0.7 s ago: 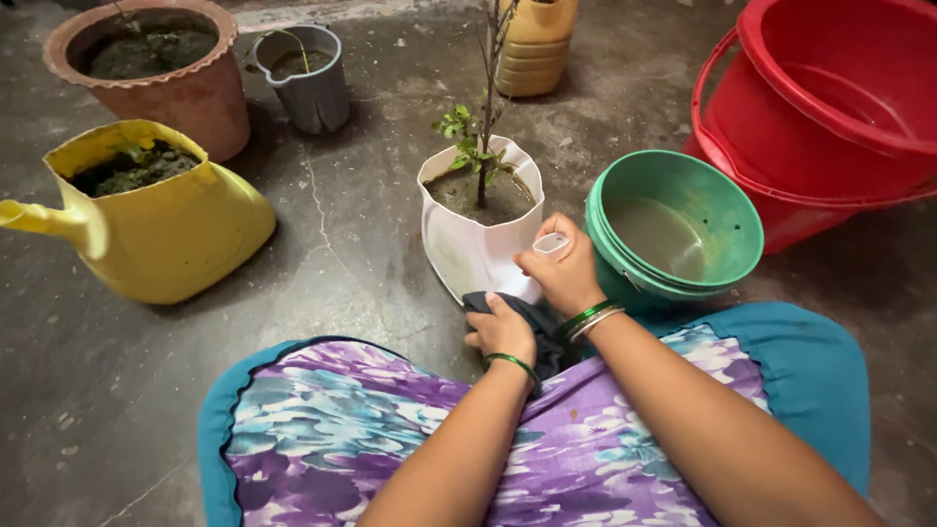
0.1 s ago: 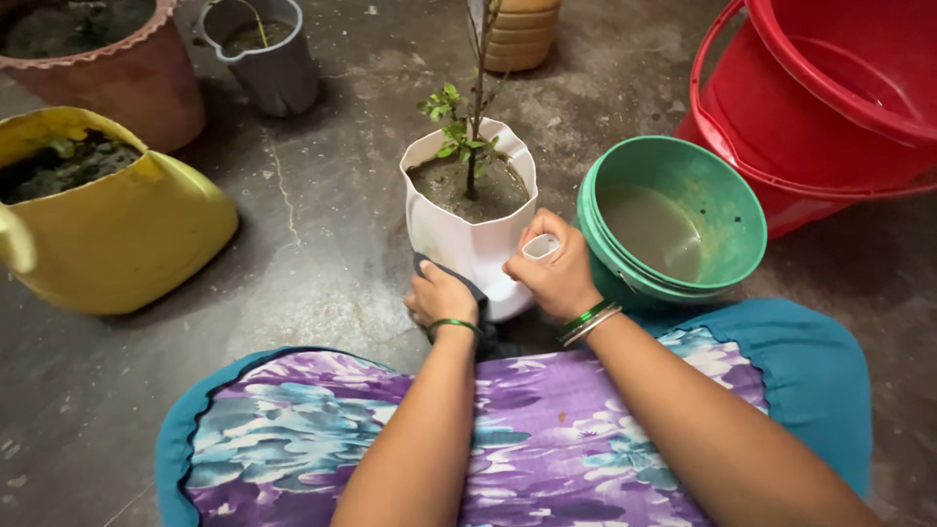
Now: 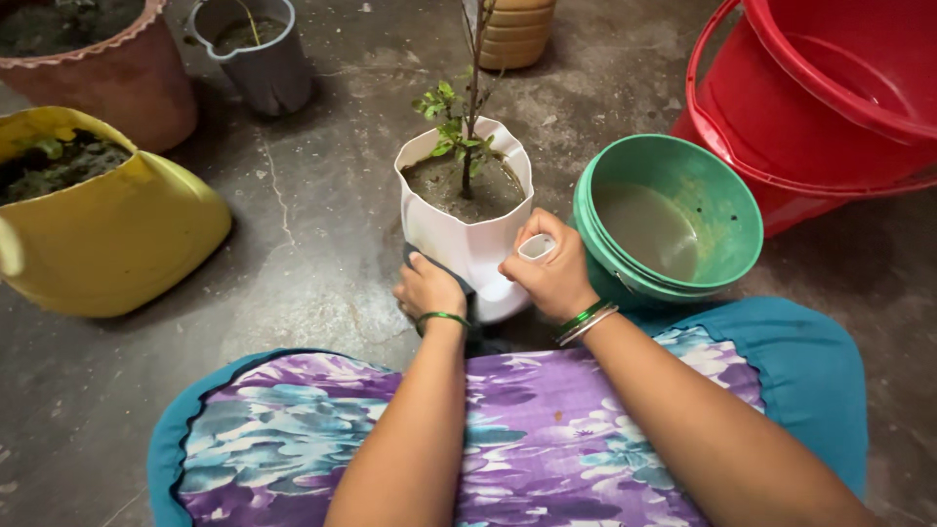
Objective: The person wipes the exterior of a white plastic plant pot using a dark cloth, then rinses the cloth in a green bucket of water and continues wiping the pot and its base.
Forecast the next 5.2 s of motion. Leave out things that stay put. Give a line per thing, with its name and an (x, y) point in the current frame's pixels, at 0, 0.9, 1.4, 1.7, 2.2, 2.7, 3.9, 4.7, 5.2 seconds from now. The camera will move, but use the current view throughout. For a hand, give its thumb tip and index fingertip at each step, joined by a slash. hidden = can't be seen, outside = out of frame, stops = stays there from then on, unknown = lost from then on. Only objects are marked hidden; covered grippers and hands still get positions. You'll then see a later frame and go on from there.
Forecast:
white plastic pot with plant: (466, 220) (476, 218) (468, 217) (468, 217) (466, 215) (466, 210) (464, 198) (469, 212) (474, 208)
dark cloth: (451, 287) (428, 218) (444, 275) (445, 303) (457, 326) (441, 290) (448, 286) (391, 203) (401, 171)
left hand: (415, 254)/(413, 267) (459, 219)/(398, 189) (484, 269)/(416, 252) (481, 286)/(427, 283) (519, 308)/(470, 267) (488, 293)/(497, 253) (504, 278)/(453, 238) (390, 99)/(420, 115) (470, 140)/(482, 146)
right hand: (503, 264)/(523, 255) (502, 263)/(525, 253) (497, 255)/(524, 239) (496, 254)/(524, 233) (499, 254)/(522, 232) (495, 251)/(520, 232) (493, 250)/(523, 223) (508, 266)/(525, 252) (513, 270)/(539, 254)

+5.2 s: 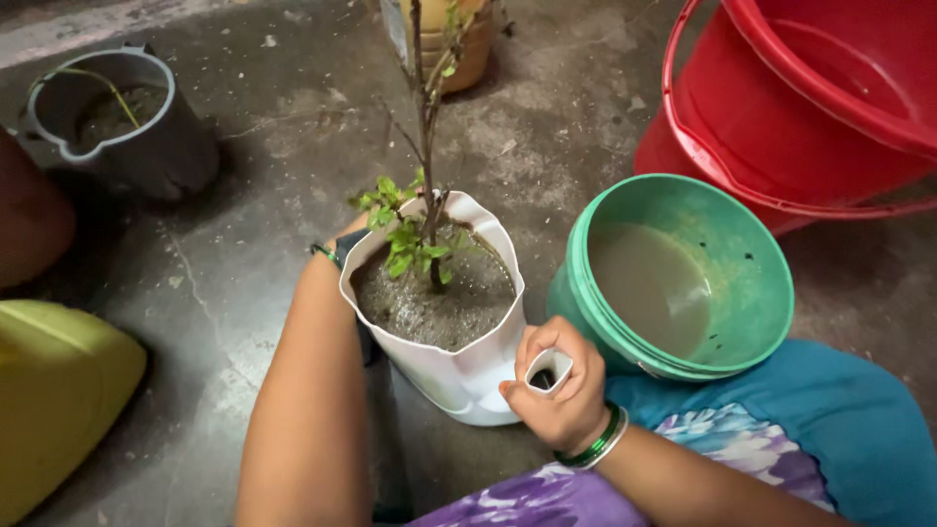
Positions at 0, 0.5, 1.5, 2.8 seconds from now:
white plastic pot with plant: (444, 315) (444, 316) (439, 340) (509, 341)
dark cloth: (348, 252) (363, 342) (424, 380) (438, 413)
left hand: (422, 201)/(437, 203) (390, 214)/(414, 210) (393, 367)/(382, 373) (382, 339)/(397, 334)
right hand: (506, 383)/(535, 364) (495, 373)/(517, 346) (485, 374)/(508, 361) (453, 429)/(429, 347)

